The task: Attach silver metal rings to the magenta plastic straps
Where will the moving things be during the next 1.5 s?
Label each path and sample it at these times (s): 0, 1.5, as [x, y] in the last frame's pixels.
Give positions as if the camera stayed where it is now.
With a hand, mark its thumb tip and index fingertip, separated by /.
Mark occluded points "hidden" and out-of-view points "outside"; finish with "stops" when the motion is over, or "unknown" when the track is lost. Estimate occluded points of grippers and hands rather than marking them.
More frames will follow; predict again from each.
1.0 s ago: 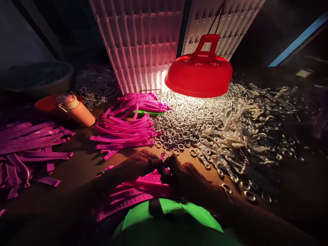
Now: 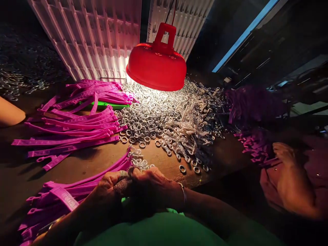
left hand: [137, 184]/[134, 190] [102, 132]/[102, 133]
right hand: [136, 189]/[132, 186] [147, 136]/[143, 131]

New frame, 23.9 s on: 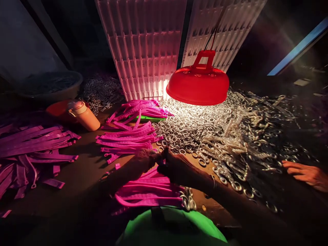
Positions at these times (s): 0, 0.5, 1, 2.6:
magenta plastic strap: [143, 171] [124, 181] [121, 191] hidden
silver metal ring: [163, 156] [170, 195] [172, 196] hidden
left hand: [165, 154]/[159, 164] [171, 195]/[159, 211] [173, 198]/[169, 215] [143, 126]/[144, 127]
right hand: [161, 166]/[160, 160] [165, 209]/[165, 200] [166, 210]/[168, 206] [216, 168]/[210, 162]

